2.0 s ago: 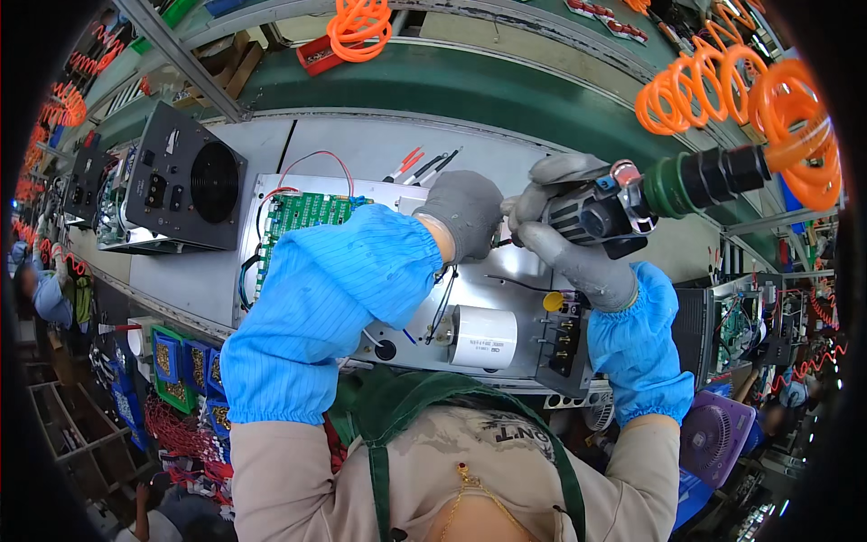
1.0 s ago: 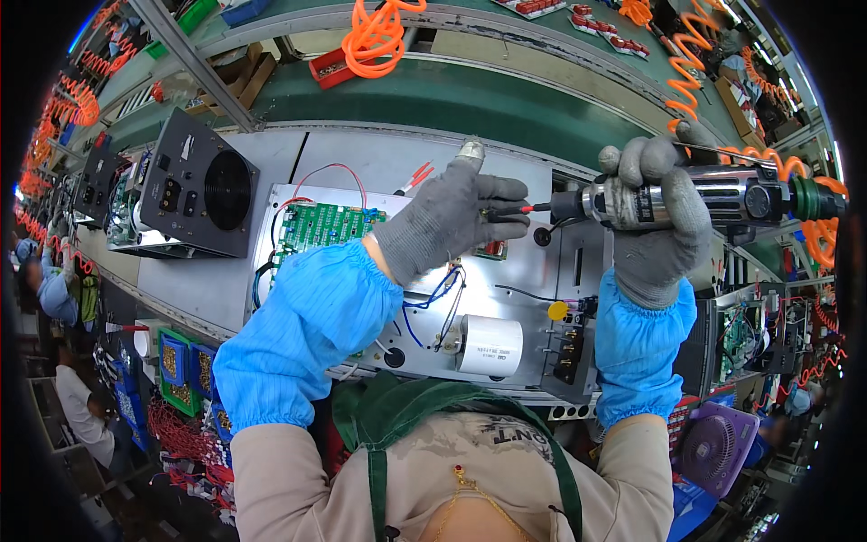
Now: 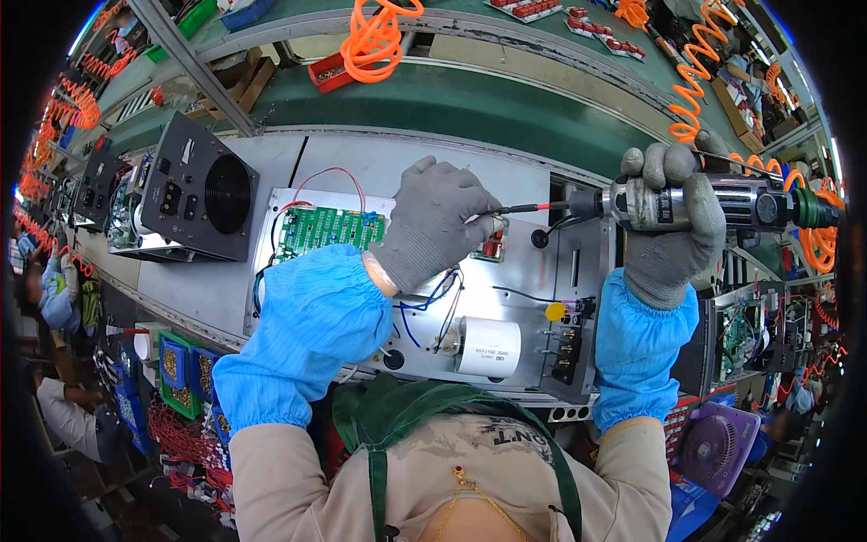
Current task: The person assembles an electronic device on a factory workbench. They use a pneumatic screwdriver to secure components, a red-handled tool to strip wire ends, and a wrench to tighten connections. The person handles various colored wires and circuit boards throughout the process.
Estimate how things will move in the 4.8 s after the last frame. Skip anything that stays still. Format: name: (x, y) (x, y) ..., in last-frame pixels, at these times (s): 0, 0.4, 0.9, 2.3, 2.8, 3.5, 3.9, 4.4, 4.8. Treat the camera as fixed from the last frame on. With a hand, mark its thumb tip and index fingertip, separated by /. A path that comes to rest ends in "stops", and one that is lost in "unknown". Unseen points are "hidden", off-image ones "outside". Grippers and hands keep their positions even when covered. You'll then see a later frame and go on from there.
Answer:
pneumatic screwdriver: (694, 205) (688, 195) (685, 195) (675, 187) (598, 148) (579, 139) (605, 157) (584, 416) hidden
left hand: (496, 224)/(490, 210) (493, 225)/(484, 211) (488, 223)/(484, 205) (467, 213)/(482, 193) (460, 218)/(486, 196) (478, 220)/(495, 191) (463, 213)/(484, 196) (465, 185)/(477, 166) (392, 279)/(413, 247)
right hand: (705, 195)/(706, 128) (678, 186)/(680, 116) (689, 183)/(693, 118) (638, 167)/(653, 110) (533, 160)/(547, 117) (512, 163)/(517, 123) (538, 180)/(546, 119) (582, 409)/(582, 405) (551, 398)/(550, 396)

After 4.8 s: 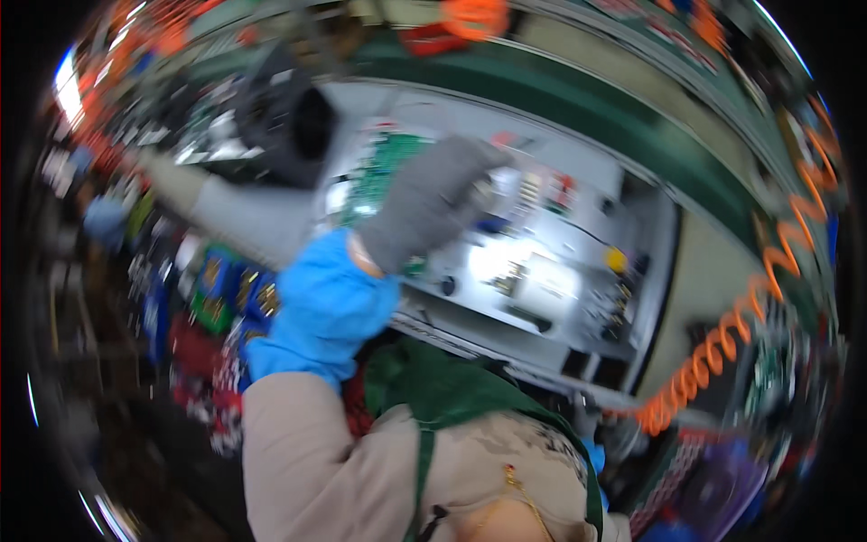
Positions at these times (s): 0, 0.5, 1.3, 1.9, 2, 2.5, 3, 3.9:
red-handled brush: (179, 226) (179, 226) (163, 236) (180, 219) (179, 225) (202, 222) (154, 133) (709, 225)
left hand: (476, 191)/(504, 160) (318, 284)/(317, 272) (173, 230)/(175, 232) (203, 270)/(200, 265) (210, 272)/(205, 267) (214, 270)/(209, 266) (216, 252)/(216, 246) (569, 289)/(590, 272)
right hand: (580, 395)/(579, 393) (575, 356)/(578, 357) (289, 233)/(292, 229) (181, 215)/(187, 220) (182, 226)/(185, 229) (204, 215)/(207, 221) (154, 119)/(164, 131) (734, 219)/(715, 210)

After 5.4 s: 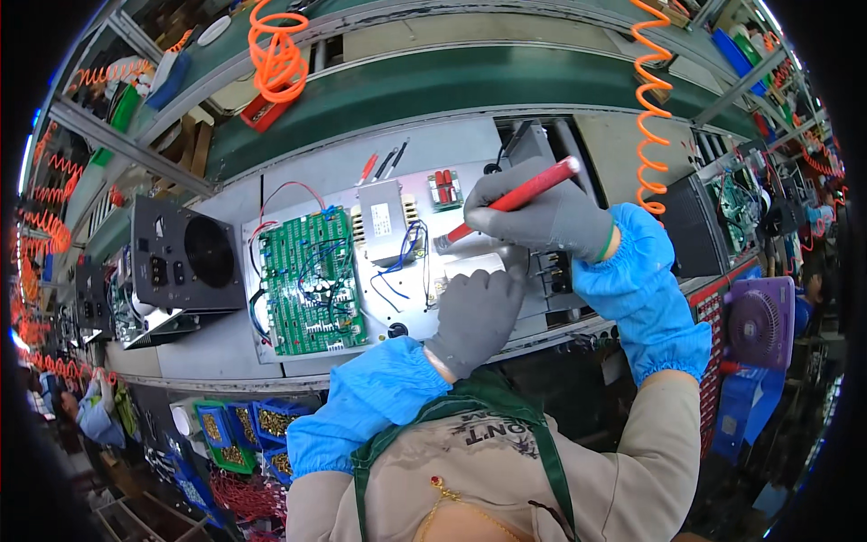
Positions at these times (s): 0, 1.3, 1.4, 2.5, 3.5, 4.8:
red-handled brush: (512, 201) (397, 122) (385, 129) (378, 205) (568, 214) (430, 242)
thin gray rectangular sheet: hidden hidden hidden (344, 287) (469, 234) hidden
left hand: (508, 301)/(515, 267) (293, 396)/(304, 389) (279, 413)/(284, 408) (318, 298)/(329, 280) (453, 246)/(437, 214) (346, 301)/(328, 279)
right hand: (480, 220)/(476, 214) (401, 135)/(377, 122) (389, 142)/(370, 134) (403, 308)/(370, 278) (527, 278)/(537, 257) (429, 297)/(417, 277)

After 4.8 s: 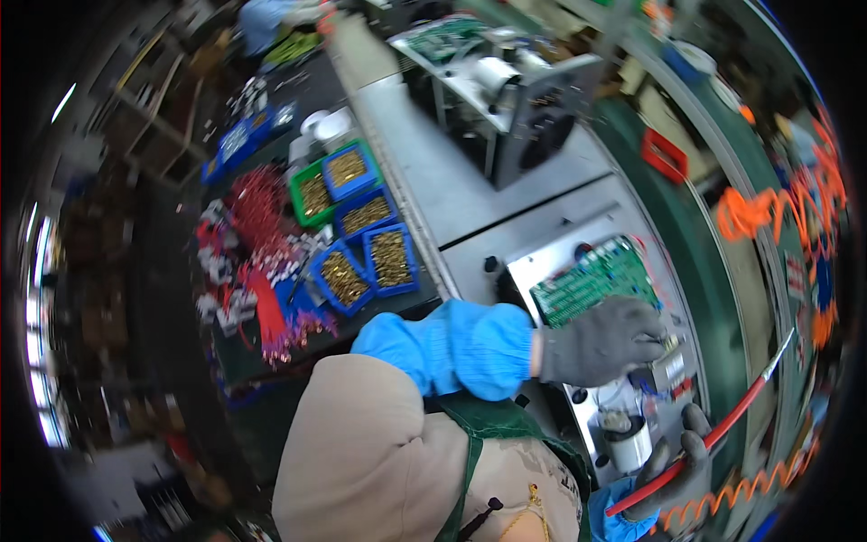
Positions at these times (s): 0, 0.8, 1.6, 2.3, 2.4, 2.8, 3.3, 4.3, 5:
red-handled brush: (711, 436) (499, 161) (353, 110) (366, 117) (372, 122) (367, 113) (307, 123) (301, 118) (324, 122)
metal-based module with red and blue wires: hidden (228, 224) (157, 275) (274, 211) (279, 208) (289, 201) (305, 197) (316, 204) (312, 208)
left hand: (628, 362)/(652, 351) (250, 256)/(247, 254) (162, 266)/(163, 272) (280, 213)/(283, 196) (284, 211)/(287, 194) (291, 206)/(294, 191) (309, 203)/(308, 187) (318, 214)/(314, 196) (315, 217)/(311, 199)
right hand: (669, 440)/(687, 433) (482, 197)/(485, 182) (345, 106)/(348, 111) (360, 114)/(358, 121) (371, 115)/(366, 121) (389, 99)/(380, 103) (305, 112)/(314, 126) (299, 121)/(297, 124) (320, 127)/(317, 127)

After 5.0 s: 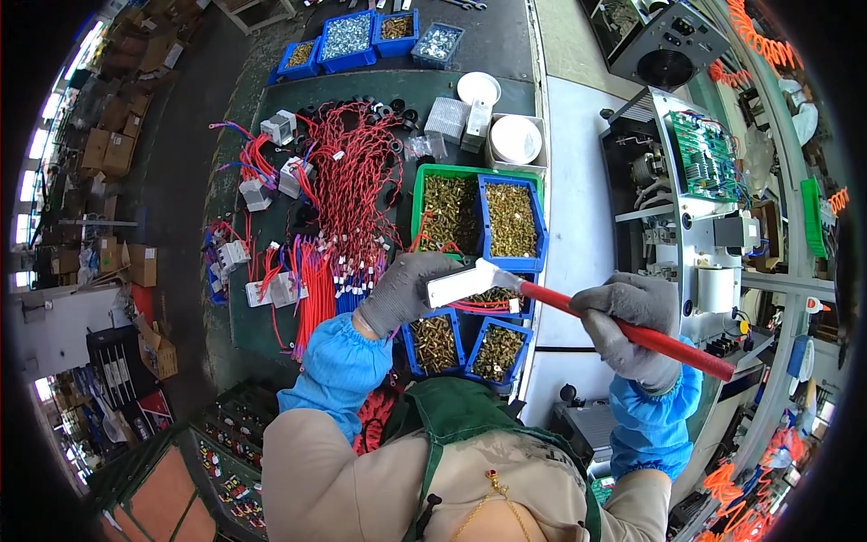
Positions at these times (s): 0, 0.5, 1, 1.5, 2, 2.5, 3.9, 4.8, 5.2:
red-handled brush: (604, 317) (605, 321) (602, 325) (600, 178) (601, 188) (593, 190) (555, 168) stops
metal-based module with red and blue wires: (459, 285) (457, 284) (456, 288) (453, 289) (450, 291) (447, 290) (430, 287) (405, 277) (423, 311)
left hand: (458, 301)/(463, 270) (458, 300)/(458, 268) (455, 300)/(461, 267) (454, 299)/(461, 274) (452, 298)/(460, 274) (452, 301)/(459, 277) (436, 299)/(442, 265) (401, 298)/(392, 270) (390, 311)/(404, 282)
right hand: (593, 312)/(587, 302) (588, 317)/(581, 305) (587, 318)/(578, 311) (609, 177)/(600, 176) (609, 189)/(604, 189) (583, 199)/(581, 190) (549, 205)/(548, 199) (449, 330)/(449, 323) (460, 333)/(458, 325)

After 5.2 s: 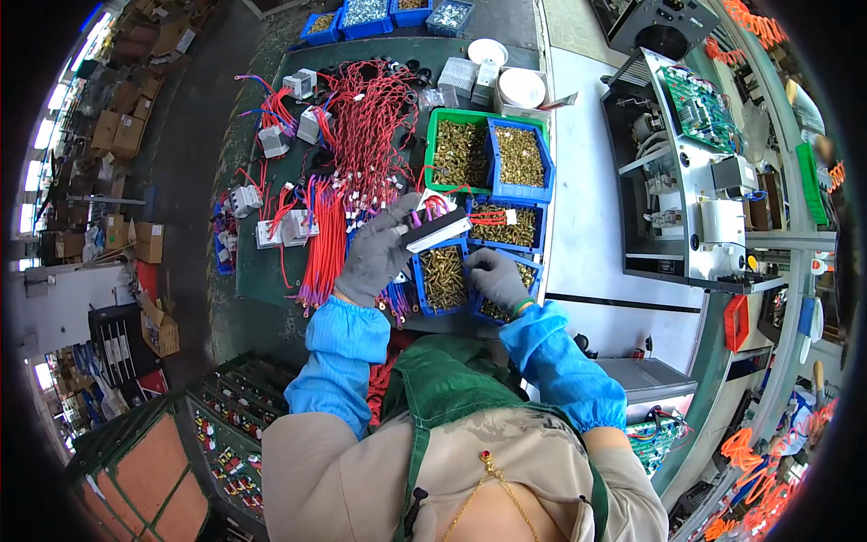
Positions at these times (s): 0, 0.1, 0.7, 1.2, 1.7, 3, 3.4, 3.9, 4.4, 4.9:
metal-based module with red and blue wires: (435, 228) (431, 223) (450, 259) (428, 224) (621, 315) outside outside outside outside outside
left hand: (402, 225)/(417, 199) (392, 215)/(412, 196) (426, 232)/(431, 227) (413, 200)/(429, 188) (619, 298)/(699, 261) outside outside outside outside outside
right hand: (470, 273)/(467, 265) (466, 275)/(463, 267) (501, 275)/(495, 276) (593, 380)/(582, 362) (592, 539)/(600, 531) outside outside outside outside outside/(496, 541)

